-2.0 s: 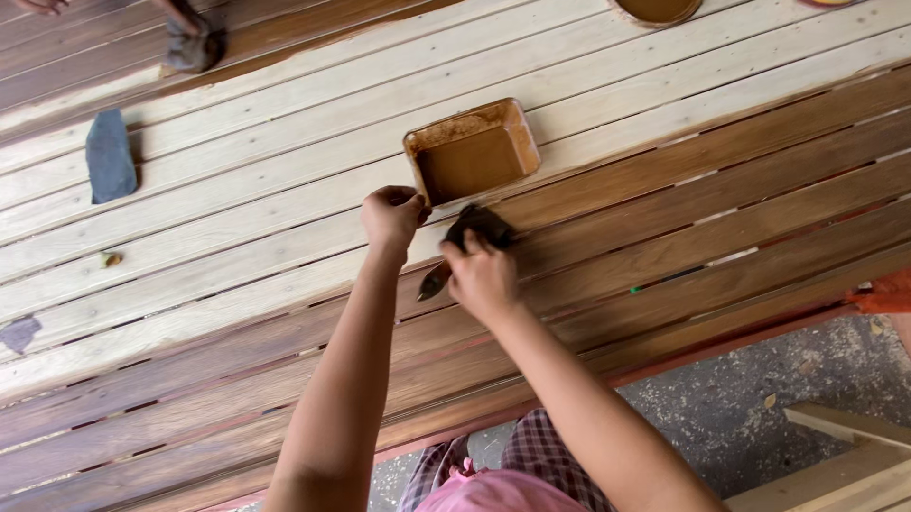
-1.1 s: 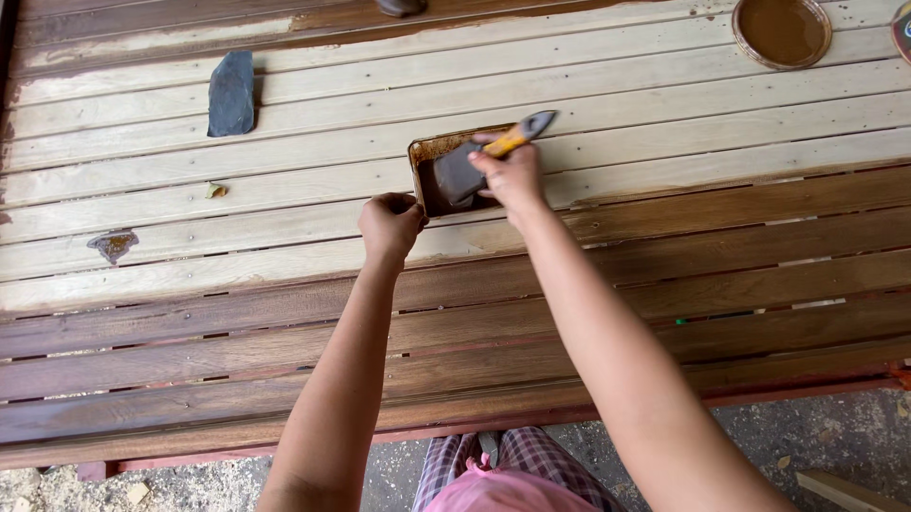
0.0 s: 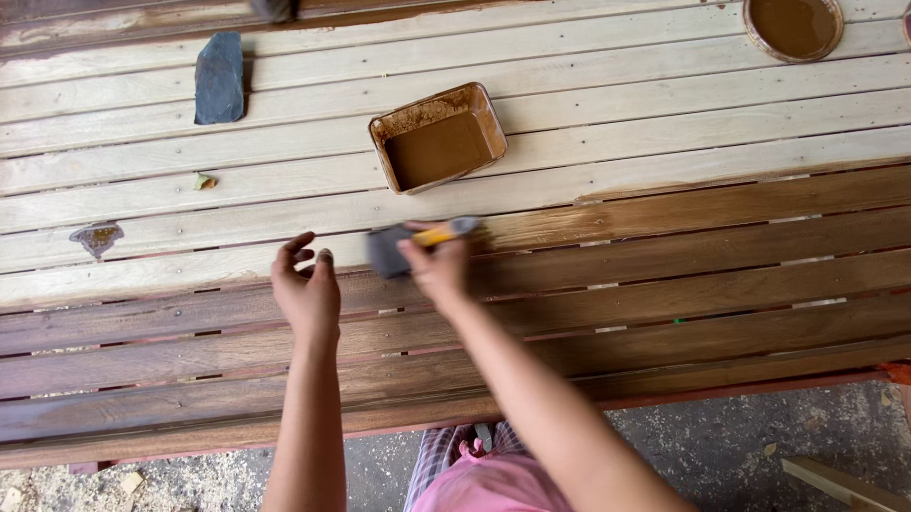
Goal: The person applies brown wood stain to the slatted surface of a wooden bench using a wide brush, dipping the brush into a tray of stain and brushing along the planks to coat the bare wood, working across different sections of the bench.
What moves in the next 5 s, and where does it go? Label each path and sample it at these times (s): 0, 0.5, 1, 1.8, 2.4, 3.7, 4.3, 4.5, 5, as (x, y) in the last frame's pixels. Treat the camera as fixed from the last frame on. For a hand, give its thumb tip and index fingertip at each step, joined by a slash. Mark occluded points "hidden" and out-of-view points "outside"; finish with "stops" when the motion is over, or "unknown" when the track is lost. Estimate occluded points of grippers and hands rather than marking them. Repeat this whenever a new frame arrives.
wide brush with yellow handle: (419, 240) (671, 216) (441, 275) (471, 204) (537, 206) (657, 186) (596, 182) (573, 206) (727, 202)
left hand: (328, 254)/(313, 237) (352, 249)/(344, 233) (340, 246)/(332, 228) (351, 252)/(342, 235) (366, 256)/(358, 240) (527, 235)/(525, 219) (537, 227)/(535, 210) (520, 219)/(516, 202) (382, 176)/(351, 173)
right hand: (400, 238)/(408, 227) (652, 209)/(662, 186) (447, 282)/(425, 281) (475, 222)/(461, 206) (552, 225)/(534, 209) (642, 204)/(634, 187) (587, 208)/(579, 190) (562, 221)/(561, 202) (713, 203)/(735, 173)

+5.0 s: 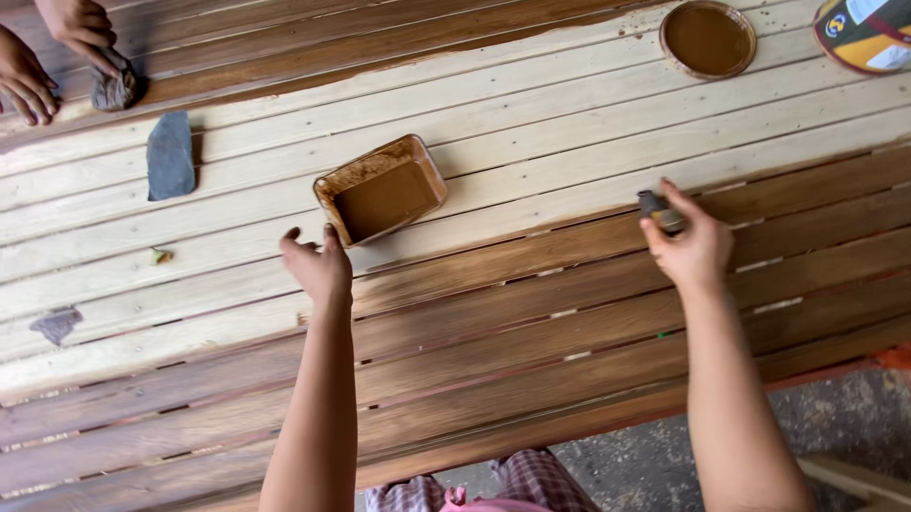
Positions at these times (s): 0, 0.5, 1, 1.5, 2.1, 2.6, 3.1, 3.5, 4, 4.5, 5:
wide brush with yellow handle: (660, 213) (354, 327) (276, 273) (302, 268) (551, 303) (597, 299) (406, 340) (552, 289) (564, 286) (459, 315) (522, 309)
rectangular plastic stain tray: (380, 191) (320, 232) (259, 260) (290, 251) (395, 219) (400, 210) stops
left hand: (330, 228)/(299, 229) (283, 267)/(277, 267) (227, 299)/(224, 292) (267, 297)/(257, 291) (365, 263)/(356, 255) (347, 268)/(332, 254) (358, 263)/(345, 238) (319, 286)/(305, 263) (326, 288)/(310, 264) (338, 276)/(323, 252) (362, 256)/(341, 238)
right hand: (648, 216)/(662, 185) (344, 342)/(335, 313) (250, 285)/(261, 258) (285, 267)/(293, 244) (534, 286)/(564, 269) (582, 284)/(606, 269) (389, 343)/(395, 321) (537, 280)/(543, 271) (539, 276)/(559, 261) (437, 315)/(453, 295) (503, 299)/(518, 295)

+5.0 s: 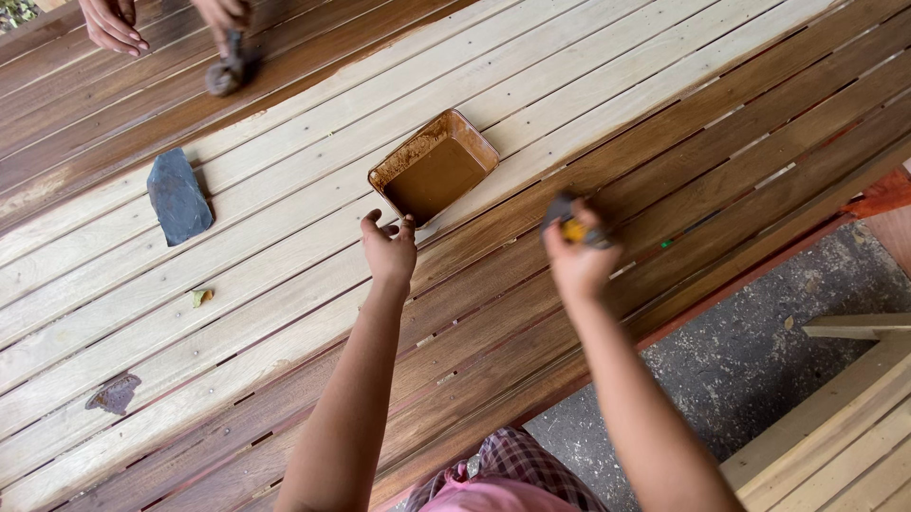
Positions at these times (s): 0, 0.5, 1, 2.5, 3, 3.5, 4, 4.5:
wide brush with yellow handle: (572, 225) (602, 201) (436, 276) (441, 271) (275, 354) (414, 283) (445, 222) (268, 315)
rectangular plastic stain tray: (433, 168) (425, 175) (349, 212) (305, 226) stops
left hand: (406, 224)/(378, 216) (394, 232)/(374, 215) (323, 274)/(313, 255) (272, 292)/(261, 277) (172, 387)/(149, 374) (246, 373)/(225, 357) (264, 360)/(245, 345) (198, 434)/(174, 419)
right hand: (553, 222)/(564, 215) (590, 195)/(606, 181) (415, 274)/(423, 265) (426, 265)/(446, 244) (257, 362)/(254, 344) (400, 294)/(396, 289) (443, 243)/(421, 232) (298, 313)/(298, 313)

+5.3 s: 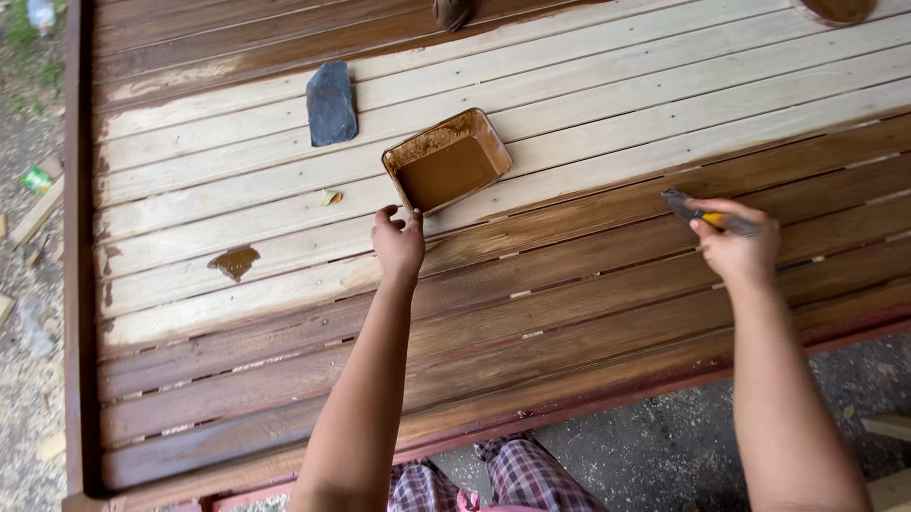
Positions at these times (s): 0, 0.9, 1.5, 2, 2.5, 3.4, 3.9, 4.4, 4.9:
wide brush with yellow handle: (706, 215) (457, 283) (372, 176) (417, 217) (450, 231) (338, 269) (436, 269) (511, 268) (481, 290)
rectangular plastic stain tray: (446, 162) (337, 206) (360, 188) (362, 183) (352, 189) (367, 162) stops
left hand: (414, 213)/(394, 209) (317, 246)/(302, 255) (346, 227)/(337, 235) (332, 241)/(328, 226) (338, 240)/(332, 236) (246, 255)/(231, 238) (254, 265)/(243, 248) (300, 252)/(292, 237) (338, 249)/(332, 232)
right hand: (685, 222)/(683, 208) (443, 290)/(442, 283) (354, 188)/(360, 171) (407, 214)/(415, 204) (449, 223)/(455, 211) (332, 272)/(341, 261) (424, 289)/(416, 270) (494, 270)/(494, 259) (479, 303)/(465, 301)

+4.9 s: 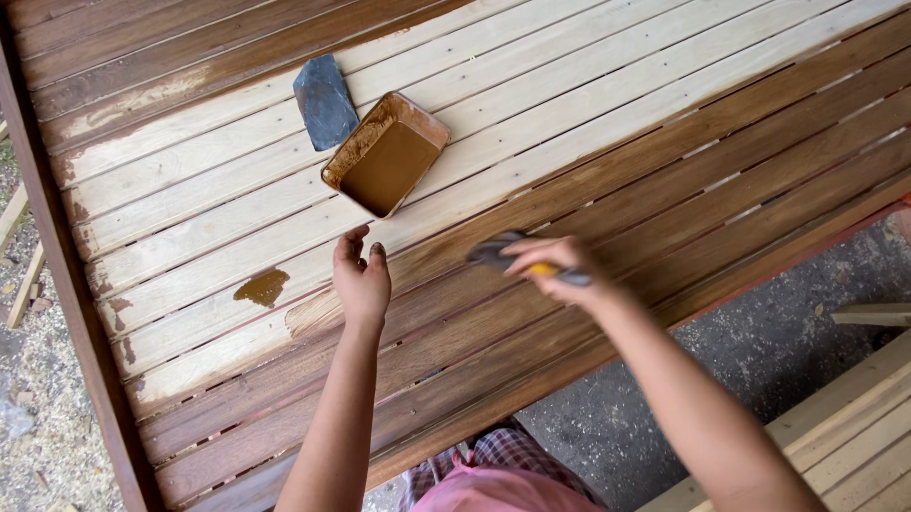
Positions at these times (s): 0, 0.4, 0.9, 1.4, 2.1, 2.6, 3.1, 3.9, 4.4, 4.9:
wide brush with yellow handle: (527, 262) (531, 245) (635, 178) (388, 306) (261, 222) (320, 241) (292, 245) (173, 307) (138, 311) (135, 308)
rectangular plastic stain tray: (386, 155) (386, 155) (383, 160) (332, 197) (256, 229) (139, 247) (72, 263) outside outside outside
left hand: (377, 248)/(365, 232) (378, 225)/(350, 213) (369, 220)/(357, 221) (304, 255)/(294, 253) (214, 292)/(207, 286) (120, 324)/(107, 320) (65, 351)/(50, 342) outside outside outside
right hand: (526, 275)/(513, 276) (514, 255)/(511, 258) (626, 191)/(618, 179) (387, 327)/(372, 319) (249, 240)/(238, 229) (301, 241)/(313, 224) (278, 251)/(282, 236) (160, 308)/(166, 293) (119, 312)/(122, 298) (118, 311)/(128, 298)

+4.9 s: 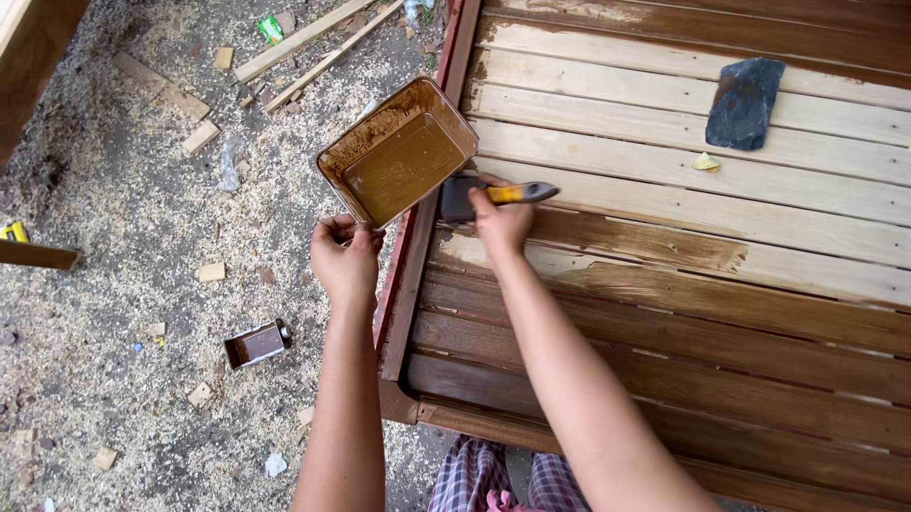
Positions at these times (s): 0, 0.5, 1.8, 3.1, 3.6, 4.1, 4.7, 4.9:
wide brush with yellow handle: (490, 196) (501, 193) (616, 271) (562, 270) (503, 272) (705, 296) (539, 266) (702, 305)
rectangular plastic stain tray: (397, 154) (371, 164) (432, 192) (428, 200) (423, 194) (466, 180) (474, 179) (549, 199)
left hand: (364, 225)/(353, 221) (345, 237)/(337, 237) (399, 257)/(387, 251) (396, 265)/(385, 263) (393, 263)/(379, 252) (428, 247)/(417, 235) (434, 241)/(422, 229) (499, 250)/(489, 240)
right hand: (479, 191)/(490, 184) (475, 192)/(484, 182) (601, 259)/(611, 246) (549, 268)/(561, 256) (490, 275)/(492, 259) (692, 302)/(696, 287) (525, 263)/(533, 246) (688, 302)/(702, 290)

